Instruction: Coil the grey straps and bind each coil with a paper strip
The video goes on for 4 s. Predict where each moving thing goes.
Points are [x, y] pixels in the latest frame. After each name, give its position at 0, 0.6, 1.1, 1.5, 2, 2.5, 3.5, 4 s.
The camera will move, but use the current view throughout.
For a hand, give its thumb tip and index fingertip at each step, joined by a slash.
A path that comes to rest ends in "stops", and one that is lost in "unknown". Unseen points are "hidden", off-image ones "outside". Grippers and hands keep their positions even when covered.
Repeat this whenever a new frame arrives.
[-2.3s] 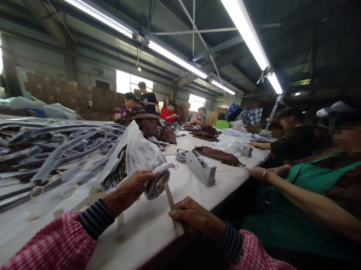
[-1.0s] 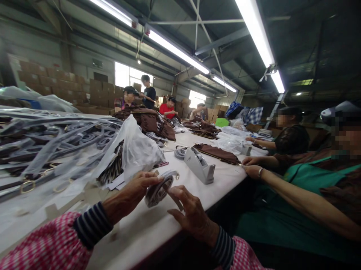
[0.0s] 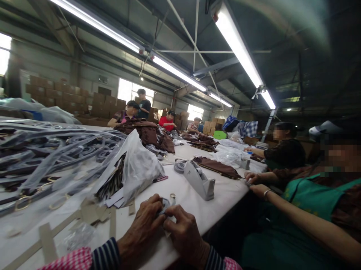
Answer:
grey strap with gold clasp: [165, 205] [165, 208] [165, 208] [165, 208] [162, 209] [163, 205] [159, 207] [147, 209]
left hand: [167, 212]/[162, 216] [165, 216]/[159, 225] [167, 214]/[162, 226] [166, 216]/[163, 214] [161, 219]/[161, 207] [166, 218]/[166, 218] [161, 214]/[156, 218] unknown
right hand: [168, 221]/[164, 228] [167, 225]/[164, 233] [168, 221]/[166, 221] [164, 215]/[167, 213] [162, 216]/[164, 213] [161, 214]/[163, 213] [166, 217]/[163, 216] [166, 204]/[155, 192]

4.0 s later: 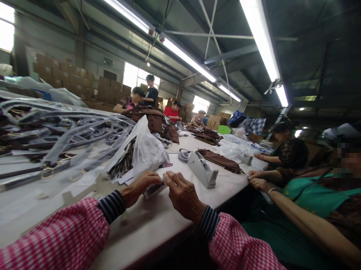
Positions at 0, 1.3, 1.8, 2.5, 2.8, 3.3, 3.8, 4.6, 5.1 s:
grey strap with gold clasp: [155, 189] [185, 162] [175, 147] [174, 160] [181, 161] [185, 166] [186, 172] [173, 186] [170, 202]
beige paper strip: [161, 188] [185, 163] [176, 145] [181, 156] [183, 159] [186, 166] [187, 171] [179, 179] hidden
right hand: [173, 187]/[162, 175] [222, 167]/[220, 170] [214, 167]/[215, 168] [216, 177]/[221, 181] [211, 181]/[214, 187] [191, 168]/[193, 175] [188, 175]/[188, 179] [178, 181]/[183, 179] [181, 185]/[174, 181]

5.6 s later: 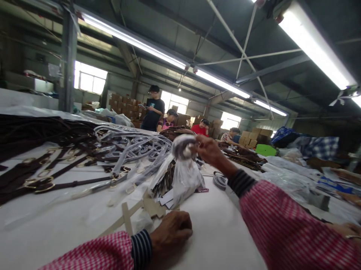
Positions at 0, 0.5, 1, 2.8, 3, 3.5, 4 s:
grey strap with gold clasp: hidden hidden [150, 165] [248, 173] [310, 226] [272, 244] [270, 246]
left hand: [191, 240]/[187, 239] [158, 166]/[154, 168] [164, 142]/[159, 146] [256, 176]/[255, 185] [323, 242]/[315, 261] [291, 242]/[286, 265] [264, 240]/[264, 262]
right hand: [191, 153]/[193, 149] [187, 225]/[185, 221] [184, 227]/[185, 225] outside [343, 264]/[293, 234] [285, 243]/[267, 233] [271, 243]/[258, 225]

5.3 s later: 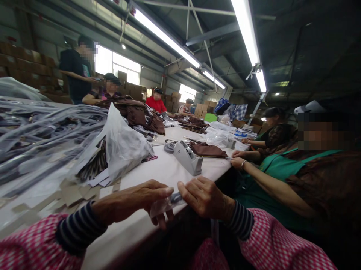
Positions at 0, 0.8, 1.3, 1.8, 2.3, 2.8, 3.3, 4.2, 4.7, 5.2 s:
grey strap with gold clasp: [165, 205] [172, 203] [178, 166] [181, 187] [173, 186] [164, 156] [174, 179] [164, 175] [149, 167] [128, 157]
left hand: [174, 188]/[174, 211] [178, 201]/[178, 213] [188, 157]/[191, 164] [174, 188]/[174, 198] [182, 178]/[175, 196] [167, 144]/[171, 151] [176, 188]/[171, 190] [170, 160]/[171, 171] [157, 166]/[157, 167] [141, 151]/[139, 155]
right hand: [184, 193]/[178, 186] [206, 175]/[201, 175] [184, 174]/[179, 180] [192, 206]/[187, 191] [183, 171]/[185, 177] [168, 184]/[160, 190] [196, 179]/[195, 170] [175, 177]/[170, 186] [169, 215]/[167, 210] [153, 236]/[154, 230]

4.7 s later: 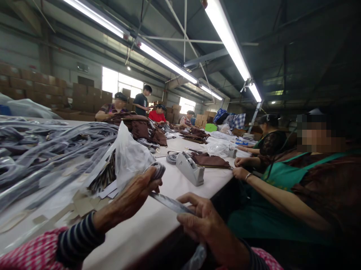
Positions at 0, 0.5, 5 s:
grey strap with gold clasp: [156, 176] [138, 168] [155, 199]
left hand: [163, 176]/[162, 177] [148, 163]/[146, 167] [153, 202]/[147, 207]
right hand: [175, 218]/[173, 216] [161, 241]/[161, 237] [179, 204]/[180, 206]

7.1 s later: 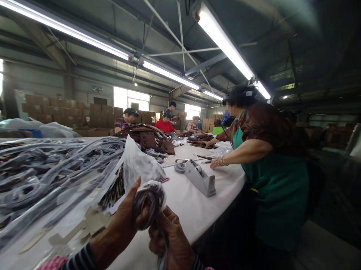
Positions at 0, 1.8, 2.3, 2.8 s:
grey strap with gold clasp: [149, 204] [169, 203] [165, 205] [164, 209]
left hand: [143, 180]/[139, 216] [162, 203]/[166, 193] unknown
right hand: [158, 210]/[154, 212] [165, 215]/[169, 217] [164, 224]/[166, 220] [165, 226]/[166, 217]

